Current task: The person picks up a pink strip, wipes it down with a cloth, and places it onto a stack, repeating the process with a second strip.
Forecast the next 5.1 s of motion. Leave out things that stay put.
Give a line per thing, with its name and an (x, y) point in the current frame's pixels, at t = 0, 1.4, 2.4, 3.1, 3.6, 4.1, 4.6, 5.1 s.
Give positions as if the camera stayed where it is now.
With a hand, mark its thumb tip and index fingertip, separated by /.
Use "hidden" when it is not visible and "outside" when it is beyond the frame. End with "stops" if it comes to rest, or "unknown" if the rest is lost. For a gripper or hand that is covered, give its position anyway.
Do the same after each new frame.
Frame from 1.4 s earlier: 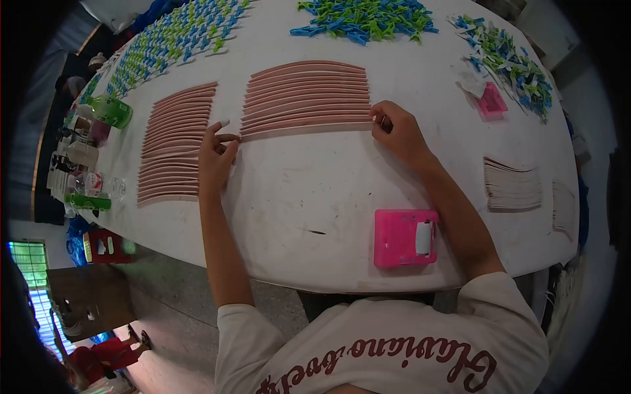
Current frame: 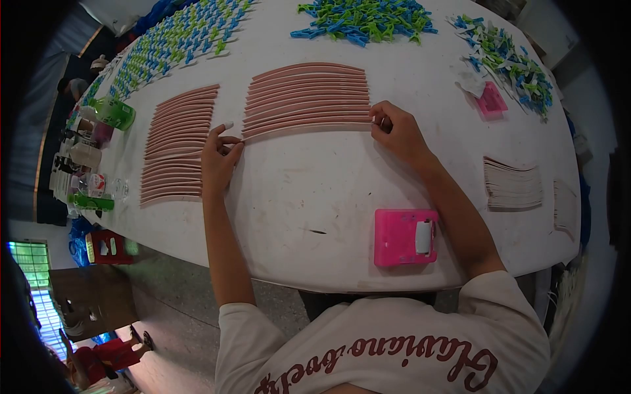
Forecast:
right hand: (376, 127)/(374, 117) (380, 128)/(382, 125) (377, 126)/(380, 123) (377, 126)/(380, 122) (387, 118)/(390, 108) (522, 190)/(524, 182) (504, 218)/(507, 214) (507, 213)/(509, 211)

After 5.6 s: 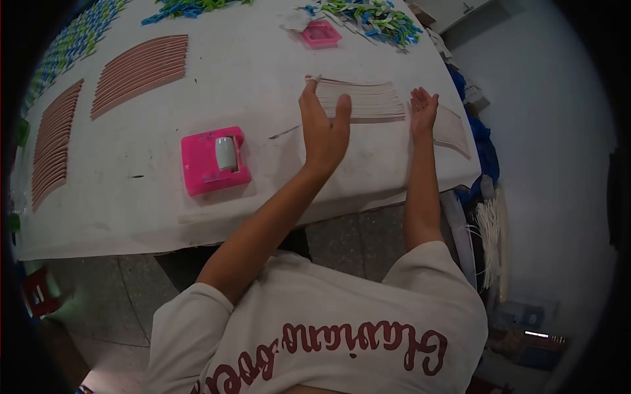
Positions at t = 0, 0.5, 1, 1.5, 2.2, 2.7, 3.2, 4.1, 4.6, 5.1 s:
left hand: (346, 96)/(316, 79) (337, 65)/(309, 64) (356, 124)/(354, 87) (342, 120)/(318, 80) (344, 118)/(324, 83) (344, 118)/(324, 83) (345, 119)/(329, 82) (310, 89)/(293, 86) (314, 89)/(296, 84) (338, 126)/(328, 102)
right hand: (436, 95)/(421, 90) (433, 90)/(407, 82) (401, 121)/(409, 104) (401, 121)/(414, 109) (407, 119)/(413, 114) (406, 120)/(412, 118) (405, 122)/(409, 118) (343, 127)/(343, 122) (343, 128)/(344, 124) (350, 127)/(351, 121)

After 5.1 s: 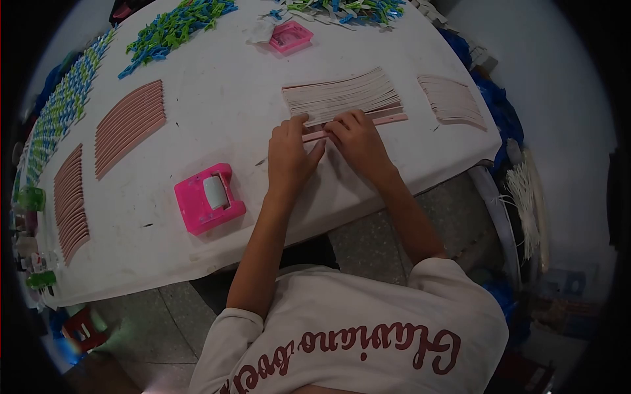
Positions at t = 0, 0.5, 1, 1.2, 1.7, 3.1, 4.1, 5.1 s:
pink strip: (353, 126) (309, 172) (165, 215) (131, 214) (109, 229) (118, 230) (152, 220) (225, 182)
left hand: (318, 139)/(301, 117) (270, 178)/(262, 162) (101, 228)/(97, 211) (83, 231)/(78, 216) (81, 239)/(76, 230) (91, 240)/(86, 233) (127, 236)/(123, 228) (182, 204)/(178, 197)
right hand: (334, 134)/(334, 128) (361, 166)/(359, 159) (274, 197)/(258, 190) (236, 181)/(220, 176) (205, 195)/(185, 194) (207, 199)/(182, 198) (250, 180)/(220, 184) (333, 154)/(305, 150)

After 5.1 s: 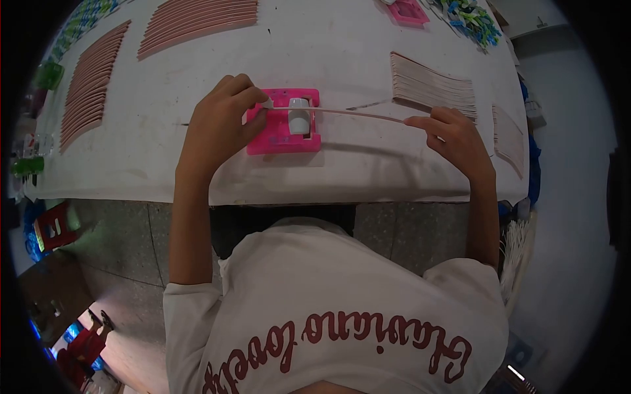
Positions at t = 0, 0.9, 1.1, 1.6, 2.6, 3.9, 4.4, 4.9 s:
pink strip: (343, 112) (443, 143) (425, 139) (364, 110) (320, 122) (195, 54) (188, 41) (192, 44)
left hand: (262, 113)/(261, 104) (345, 128)/(348, 119) (316, 114)/(301, 103) (215, 96)/(200, 94) (180, 117)/(159, 107) (122, 91)/(113, 83) (128, 69)/(123, 65) (131, 66)/(126, 63)
right hand: (432, 137)/(414, 121) (522, 174)/(529, 172) (511, 183)/(521, 182) (488, 167)/(493, 156) (463, 139)/(469, 133) (281, 41)/(283, 30) (258, 28)/(260, 20) (258, 26)/(261, 19)

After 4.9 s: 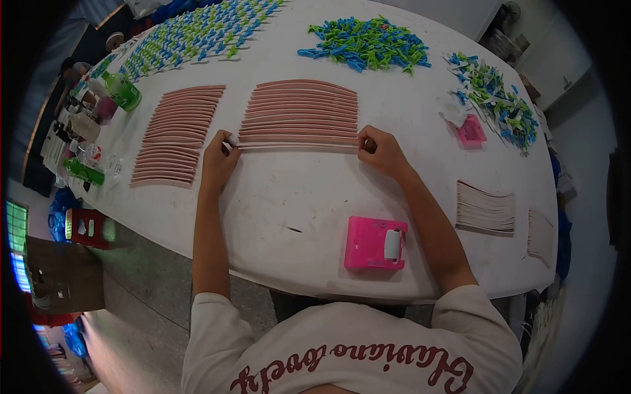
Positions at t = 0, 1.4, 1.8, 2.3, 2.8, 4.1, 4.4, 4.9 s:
left hand: (237, 148)/(232, 143) (236, 149)/(231, 138) (234, 131)/(231, 131) (237, 127)/(231, 123) stops
right hand: (362, 151)/(366, 145) (365, 151)/(366, 144) (365, 127)/(366, 130) (363, 129)/(364, 129) stops

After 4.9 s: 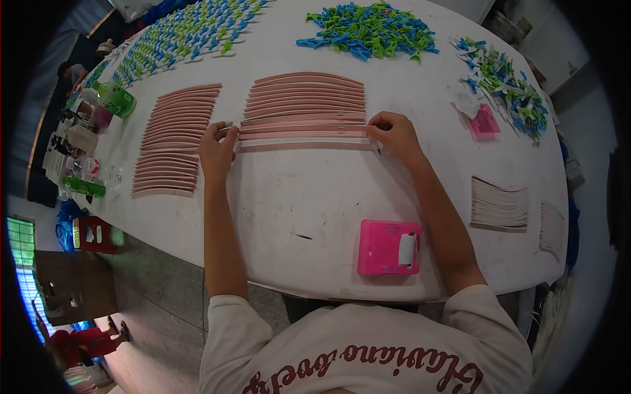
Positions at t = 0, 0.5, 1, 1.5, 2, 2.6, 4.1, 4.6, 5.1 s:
pink strip: (303, 127) (303, 127) (303, 127) (303, 126) (303, 126) (303, 127) (445, 243) (446, 248) (458, 275)
left hand: (236, 128)/(229, 126) (233, 126)/(227, 126) (233, 125)/(227, 125) (232, 126)/(227, 127) (234, 124)/(228, 125) (236, 130)/(227, 124) (345, 249)/(333, 243) (353, 269)/(341, 264) (348, 282)/(336, 265)
right hand: (371, 129)/(371, 128) (372, 130)/(372, 128) (373, 132)/(372, 132) (372, 132)/(371, 132) (373, 125)/(372, 125) (370, 127)/(370, 124) (485, 259)/(477, 253) (470, 270)/(462, 266) (487, 286)/(481, 282)

